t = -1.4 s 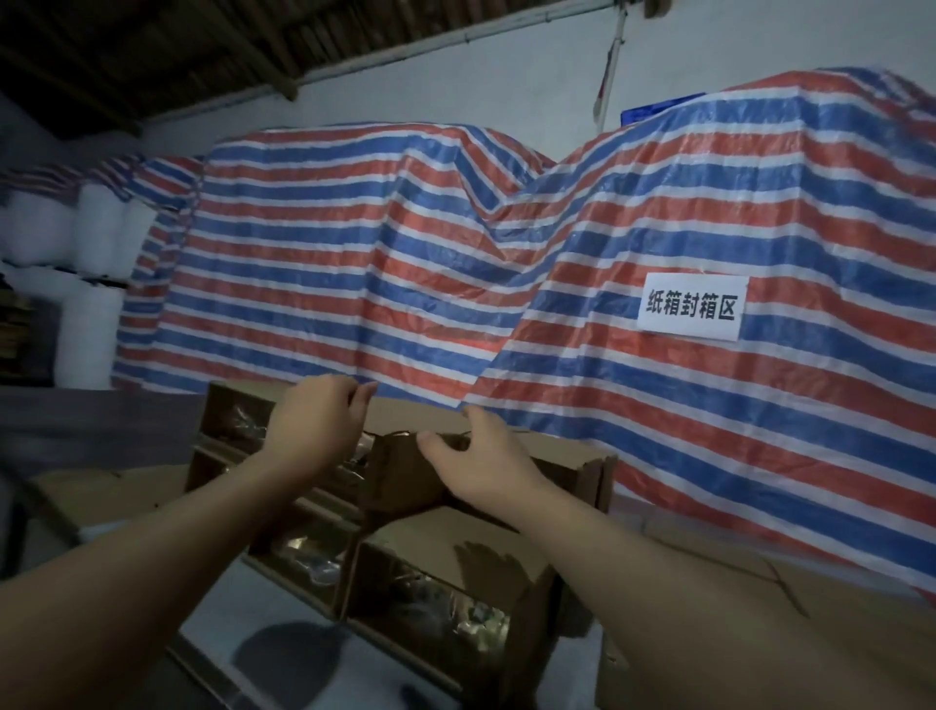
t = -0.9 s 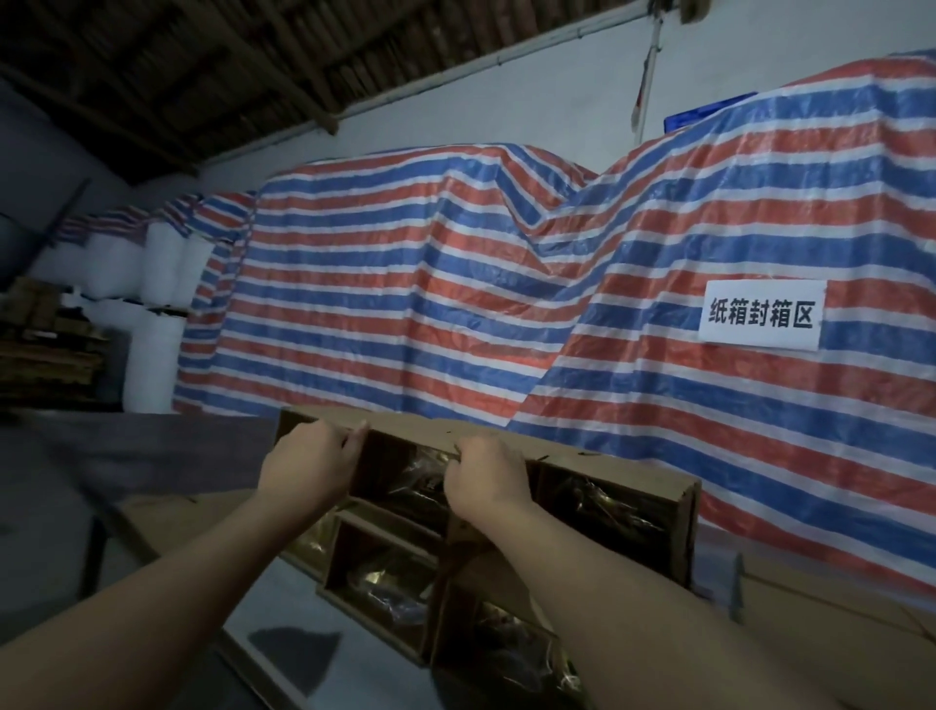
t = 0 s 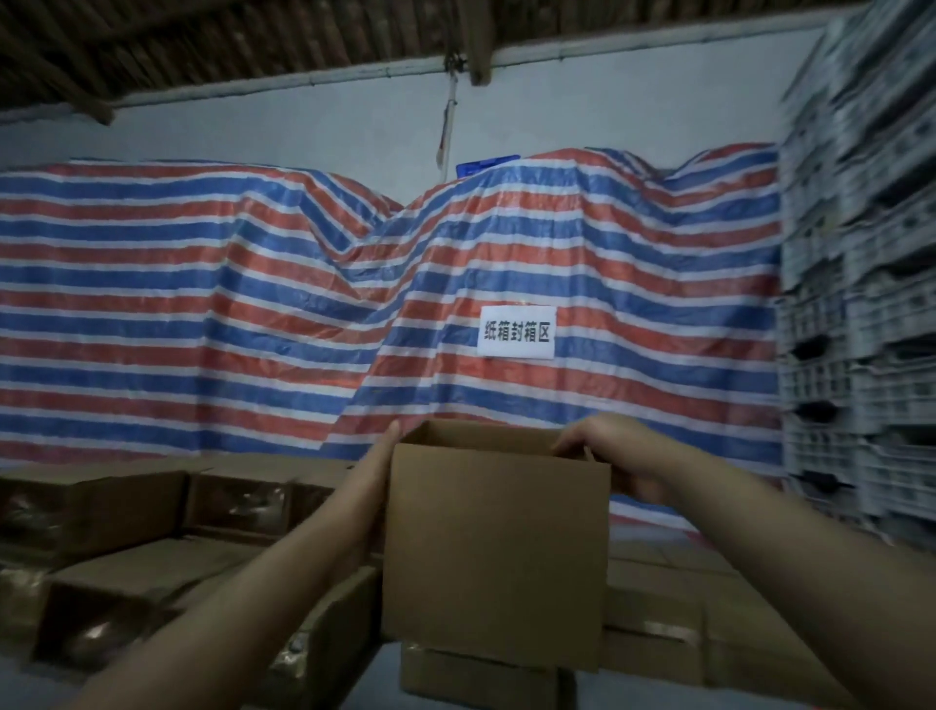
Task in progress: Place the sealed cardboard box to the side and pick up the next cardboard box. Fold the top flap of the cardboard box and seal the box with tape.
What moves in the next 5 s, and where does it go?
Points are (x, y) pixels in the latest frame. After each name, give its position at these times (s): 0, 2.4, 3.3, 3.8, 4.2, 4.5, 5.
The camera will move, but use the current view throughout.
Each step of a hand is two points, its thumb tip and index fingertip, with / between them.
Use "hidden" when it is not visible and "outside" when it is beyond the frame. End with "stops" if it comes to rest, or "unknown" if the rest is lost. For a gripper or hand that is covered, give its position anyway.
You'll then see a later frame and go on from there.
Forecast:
small brown cardboard box: (496, 545) outside outside outside outside outside outside
left hand: (407, 422)/(426, 448) (533, 619)/(571, 689) (555, 621)/(560, 592) (539, 617)/(580, 632) (691, 657)/(668, 617) outside/(684, 628) outside/(691, 639)
right hand: (558, 451)/(554, 460) (695, 644)/(692, 667) (700, 641)/(664, 606) (703, 636)/(670, 629) (702, 635)/(674, 633) (729, 626)/(690, 629) outside

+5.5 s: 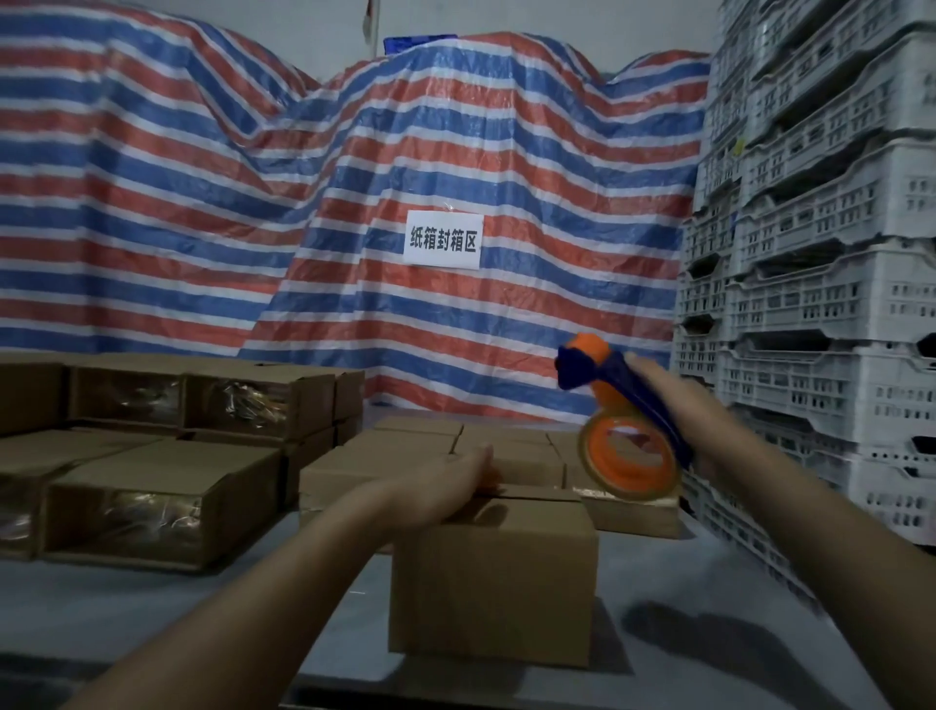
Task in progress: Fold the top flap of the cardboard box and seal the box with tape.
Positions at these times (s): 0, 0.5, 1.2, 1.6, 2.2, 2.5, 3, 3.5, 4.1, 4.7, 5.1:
orange and blue tape dispenser: (622, 417) (533, 433) (528, 433) (558, 450) (531, 462) (530, 464) (527, 467) (526, 466) (655, 484) (654, 486) (714, 531)
left hand: (494, 436)/(509, 482) (424, 387)/(472, 433) (447, 425)/(455, 432) (408, 439)/(417, 439) (378, 459)/(384, 468) (375, 477)/(385, 490) (407, 528)/(407, 534) (436, 453)/(425, 497) (438, 479)/(435, 508) (570, 545)/(541, 496) (587, 549)/(560, 499)
right hand: (619, 354)/(610, 399) (514, 367)/(510, 413) (501, 369)/(507, 411) (509, 391)/(532, 428) (474, 410)/(509, 429) (469, 413)/(503, 431) (469, 416)/(500, 430) (469, 417)/(492, 432) (578, 440)/(608, 439) (579, 436)/(630, 459) (643, 467)/(692, 505)

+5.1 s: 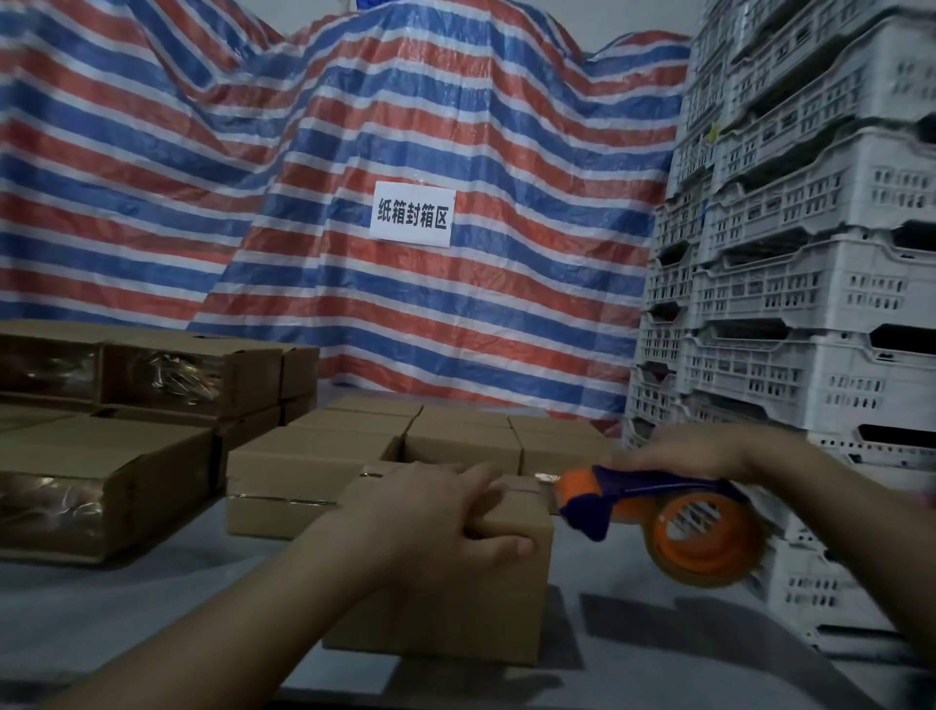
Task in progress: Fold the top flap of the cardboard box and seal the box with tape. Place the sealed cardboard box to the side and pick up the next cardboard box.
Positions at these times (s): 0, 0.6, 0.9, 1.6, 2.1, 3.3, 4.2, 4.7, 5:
small brown cardboard box: (443, 568) (442, 568) (441, 567) (441, 566) (439, 569) (455, 501) stops
orange and blue tape dispenser: (665, 520) (693, 546) (644, 561) (640, 581) stops
left hand: (531, 539)/(508, 485) (557, 557)/(554, 480) (558, 557)/(553, 480) (559, 556)/(547, 470) (522, 504)/(502, 418) (447, 498)/(430, 459) (330, 422)/(332, 422) (98, 330)/(88, 371) outside
right hand: (597, 452)/(645, 491) (611, 461)/(634, 497) (578, 520)/(618, 499) (563, 407)/(527, 418) (561, 455)/(516, 464) (473, 503)/(501, 467) (463, 454)/(479, 431) (223, 355)/(228, 362) (84, 332)/(105, 330)

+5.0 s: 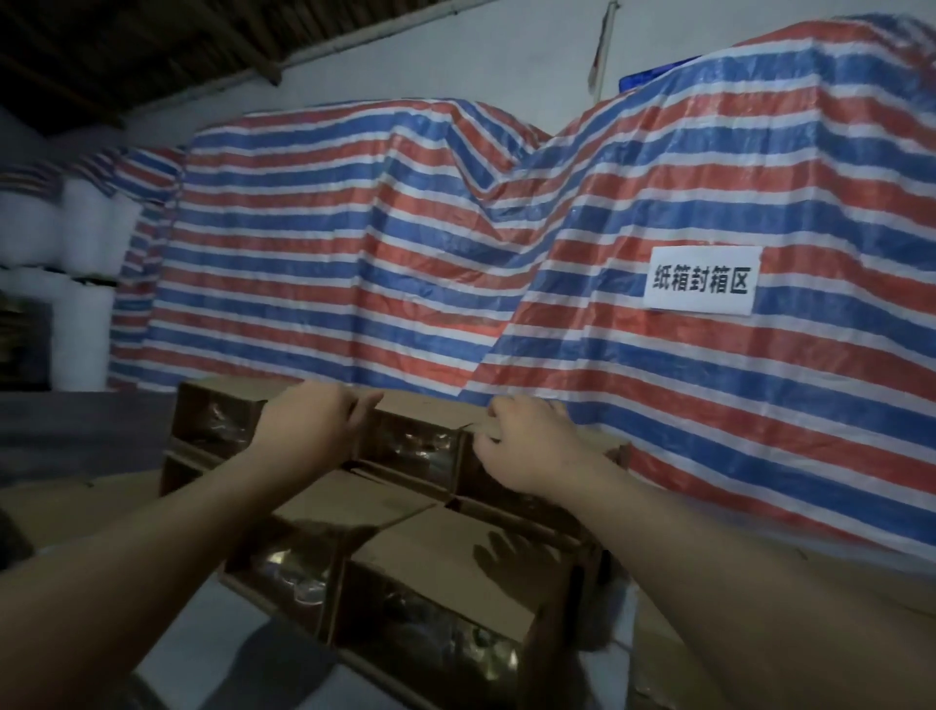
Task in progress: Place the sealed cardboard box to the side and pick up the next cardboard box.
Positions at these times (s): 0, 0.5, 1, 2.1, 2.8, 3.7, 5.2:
small brown cardboard box: (234, 416) (245, 432) (208, 412) hidden hidden hidden hidden
left hand: (378, 388)/(363, 424) (220, 363)/(215, 366) (195, 383)/(194, 381) outside outside outside outside
right hand: (473, 427)/(484, 424) (224, 412)/(264, 381) (258, 391)/(264, 397) outside outside outside unknown

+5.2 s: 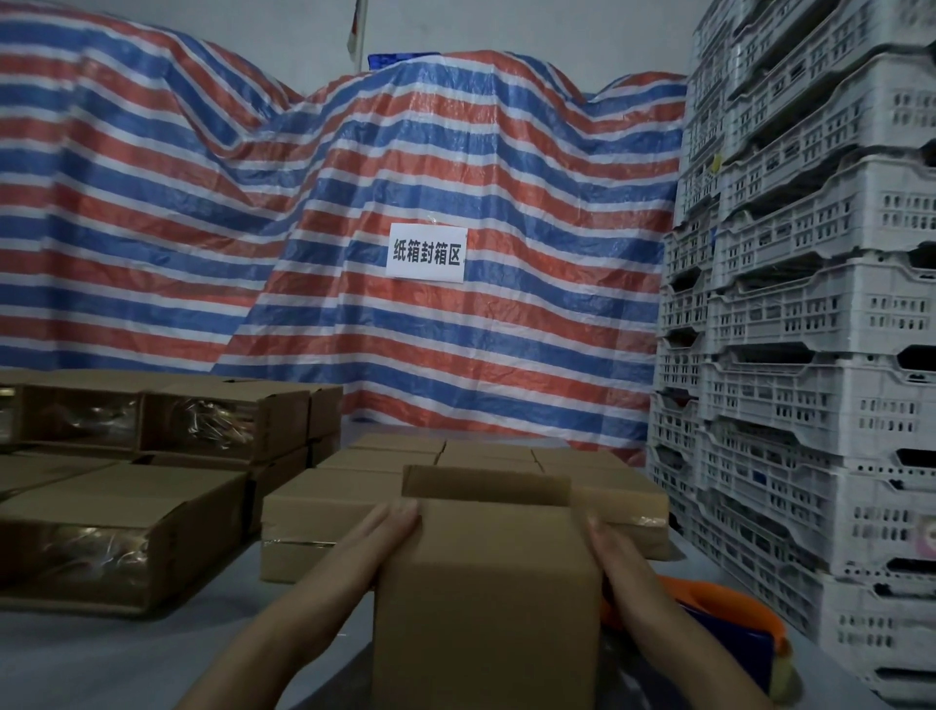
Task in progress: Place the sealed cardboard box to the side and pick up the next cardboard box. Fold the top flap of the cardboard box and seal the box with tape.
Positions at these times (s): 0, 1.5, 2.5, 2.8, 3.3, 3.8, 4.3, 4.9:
small brown cardboard box: (487, 597) (487, 628) (489, 624) (489, 615) (488, 616) (498, 619) (490, 623) (490, 623)
orange and blue tape dispenser: (712, 629) (712, 629) (555, 435) (479, 463) (462, 469) (506, 477) (519, 497) (497, 508)
left hand: (420, 498)/(432, 502) (551, 570)/(533, 512) (434, 419)/(476, 474) (407, 420)/(453, 461) (429, 445)/(435, 447) (406, 471)/(413, 464) (364, 479)/(373, 494) (356, 525)/(362, 541)
right hand: (579, 503)/(541, 516) (621, 502)/(612, 513) (557, 372)/(545, 411) (493, 390)/(491, 431) (485, 393)/(487, 434) (507, 409)/(525, 446) (499, 419)/(527, 453) (474, 440)/(508, 462)

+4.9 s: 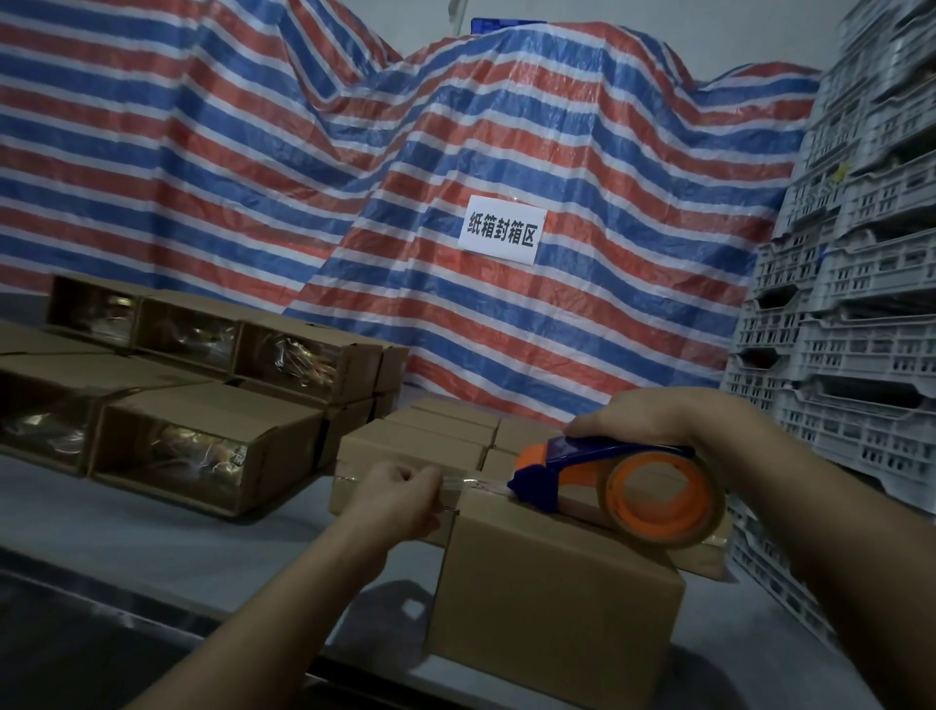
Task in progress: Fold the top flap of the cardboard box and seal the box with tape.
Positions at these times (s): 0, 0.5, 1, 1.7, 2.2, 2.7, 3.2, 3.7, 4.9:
small brown cardboard box: (556, 597) (561, 597) (557, 596) (532, 600) (510, 599) (512, 599) (495, 589) (493, 584) (540, 563)
orange and blue tape dispenser: (622, 487) (620, 489) (619, 488) (797, 550) (807, 573) (817, 597) (831, 639) (815, 666) (859, 687)
left hand: (433, 479)/(437, 495) (465, 511)/(471, 537) (487, 471)/(482, 498) (481, 477)/(481, 500) unknown
right hand: (555, 421)/(584, 449) (556, 423)/(577, 444) (553, 423)/(576, 443) (704, 469)/(746, 504) unknown

